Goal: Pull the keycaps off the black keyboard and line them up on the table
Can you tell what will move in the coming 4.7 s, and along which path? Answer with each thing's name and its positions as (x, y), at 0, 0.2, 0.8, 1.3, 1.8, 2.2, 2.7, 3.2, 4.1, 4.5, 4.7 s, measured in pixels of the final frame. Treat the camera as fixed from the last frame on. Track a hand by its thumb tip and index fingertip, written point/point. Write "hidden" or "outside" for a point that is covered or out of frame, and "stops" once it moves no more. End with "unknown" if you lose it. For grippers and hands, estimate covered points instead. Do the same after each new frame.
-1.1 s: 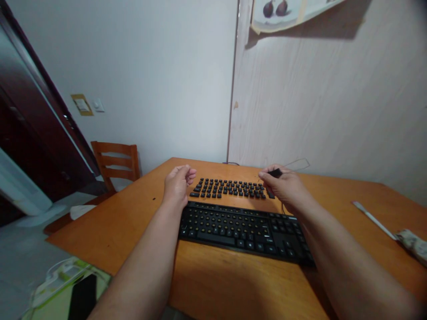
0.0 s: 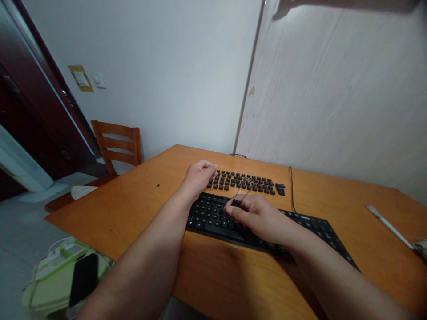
wire keycap puller with black handle: (236, 204) (234, 206) (230, 209) (231, 209) (235, 209) (237, 208) (251, 194) (257, 191) (248, 201) (251, 190) (247, 190)
black keycap: (231, 225) (231, 225) (231, 225) (231, 225) (231, 225) (233, 227) (238, 214) (240, 195) (236, 192) (242, 186) (237, 186)
left hand: (218, 165)/(216, 172) (219, 166)/(217, 173) (222, 169)/(220, 176) (226, 173)/(223, 178) (228, 176)/(225, 181) (232, 182)/(228, 188) (233, 183)/(230, 190) (240, 194)/(242, 190) (237, 193)/(237, 183) (225, 173)/(223, 171) (216, 167)/(215, 168)
right hand: (229, 208)/(230, 219) (228, 212)/(230, 224) (224, 217)/(229, 228) (220, 217)/(223, 222) (221, 214)/(226, 219) (226, 214)/(229, 219) (236, 194)/(241, 201) (244, 186)/(244, 191) (239, 197)/(238, 193) (244, 189)/(244, 186) (241, 189)/(241, 188)

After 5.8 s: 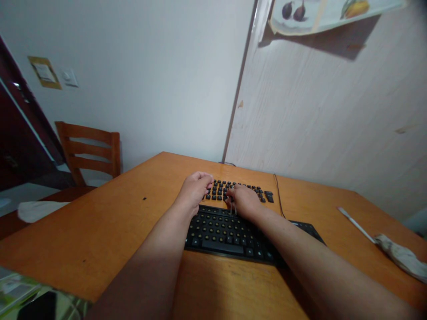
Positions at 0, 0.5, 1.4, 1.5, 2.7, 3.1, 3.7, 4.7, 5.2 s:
wire keycap puller with black handle: (232, 200) (255, 194) (243, 226) (242, 227) (238, 221) (241, 219) (248, 213) (259, 204) (250, 212)
black keycap: (237, 241) (237, 241) hidden hidden hidden (235, 241) (238, 233) (237, 203) (236, 204)
left hand: (213, 177)/(213, 180) (219, 182)/(217, 186) (232, 194)/(229, 199) (233, 195)/(228, 200) (233, 197)/(229, 202) (233, 200)/(229, 203) (234, 201)/(229, 203) (237, 205)/(237, 197) (237, 206)/(236, 196)
right hand: (229, 200)/(228, 198) (244, 192)/(240, 197) (233, 233)/(233, 239) (232, 235)/(232, 241) (224, 227)/(232, 236) (231, 228)/(232, 234) (235, 218)/(239, 225) (248, 199)/(243, 195) (240, 209)/(238, 204)

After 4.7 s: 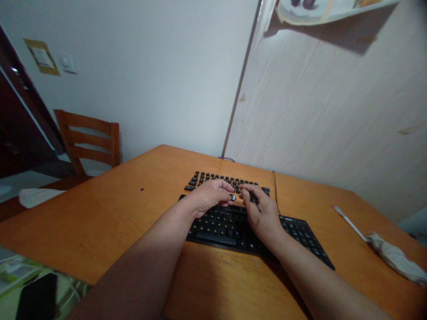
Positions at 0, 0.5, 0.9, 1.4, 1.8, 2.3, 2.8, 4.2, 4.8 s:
wire keycap puller with black handle: (254, 198) (245, 206) (247, 199) (236, 195) (235, 196) (234, 196) (257, 189) (241, 223) (236, 222)
left hand: (233, 199)/(233, 191) (232, 199)/(233, 190) (219, 179)/(217, 178) (215, 176)/(215, 177) (216, 176)/(216, 179) (217, 178)/(216, 179) (220, 181)/(219, 184) (229, 191)/(227, 194) (230, 190)/(228, 194)
right hand: (244, 194)/(239, 189) (235, 203)/(234, 198) (240, 197)/(240, 194) (232, 195)/(232, 193) (231, 195)/(231, 194) (230, 195)/(231, 194) (245, 185)/(241, 189) (229, 232)/(228, 236) (228, 231)/(231, 237)

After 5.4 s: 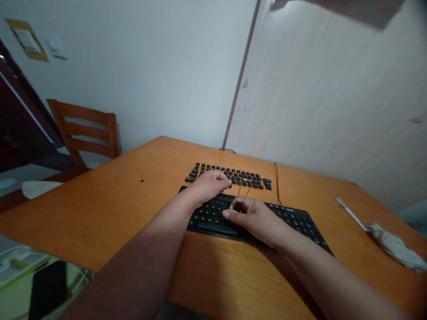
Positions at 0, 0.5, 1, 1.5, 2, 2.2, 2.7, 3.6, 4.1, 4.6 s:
wire keycap puller with black handle: (238, 206) (240, 210) (241, 206) (239, 210) (239, 208) (239, 208) (239, 207) (244, 210) (252, 203) (263, 192)
black keycap: hidden hidden hidden hidden hidden hidden hidden (231, 223) (235, 220) (238, 196)
left hand: (231, 182)/(229, 186) (231, 185)/(229, 188) (232, 186)/(229, 189) (231, 186)/(229, 189) (232, 185)/(229, 189) (232, 186)/(230, 189) (232, 186)/(230, 189) (232, 186)/(230, 189) (232, 186)/(230, 189) (239, 189)/(240, 191)
right hand: (224, 213)/(232, 217) (226, 218)/(231, 222) (230, 215)/(234, 221) (230, 219)/(233, 225) (228, 215)/(231, 222) (228, 215)/(231, 222) (229, 215)/(234, 224) (227, 213)/(233, 219) (234, 210)/(239, 214) (245, 186)/(249, 195)

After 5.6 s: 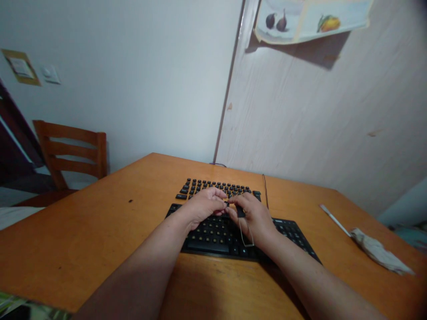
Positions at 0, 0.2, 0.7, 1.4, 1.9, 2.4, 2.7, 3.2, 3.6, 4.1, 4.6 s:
wire keycap puller with black handle: (240, 212) (241, 211) (239, 205) (234, 203) (234, 203) (234, 203) (238, 199) (256, 209) (246, 224) (240, 229) (234, 227)
left hand: (227, 207)/(227, 198) (228, 205)/(227, 196) (214, 186)/(212, 186) (213, 184)/(213, 187) (213, 185)/(213, 188) (214, 185)/(214, 189) (215, 186)/(214, 190) (221, 195)/(220, 198) (225, 199)/(224, 202) stops
right hand: (229, 210)/(229, 204) (231, 208)/(230, 203) (233, 203)/(233, 201) (230, 202)/(230, 202) (229, 203)/(230, 202) (229, 203)/(230, 202) (231, 199)/(230, 196) (242, 213)/(243, 212) (235, 236)/(235, 236) (232, 239)/(230, 241) (228, 239)/(230, 244)

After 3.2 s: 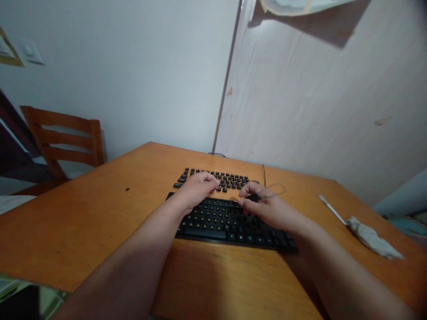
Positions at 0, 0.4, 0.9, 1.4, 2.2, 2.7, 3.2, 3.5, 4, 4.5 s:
wire keycap puller with black handle: (254, 197) (243, 212) (237, 216) (231, 215) (233, 212) (237, 214) (246, 203) (251, 197) (251, 197) (242, 206)
black keycap: (234, 229) hidden hidden hidden hidden (229, 229) (231, 224) (230, 206) (228, 201) (228, 197)
left hand: (219, 183)/(218, 187) (223, 188)/(221, 191) (225, 189)/(221, 192) (225, 189)/(222, 192) (225, 190)/(221, 194) (225, 191)/(222, 193) (226, 192)/(223, 195) (229, 198)/(229, 198) (227, 203)/(230, 194) (229, 201)/(229, 191)
right hand: (240, 202)/(241, 200) (232, 223)/(232, 223) (229, 226)/(227, 228) (225, 226)/(227, 231) (223, 224)/(227, 228) (224, 220)/(227, 225) (230, 212)/(234, 218) (234, 198)/(237, 204) (237, 192)/(231, 192) (231, 204)/(229, 198)

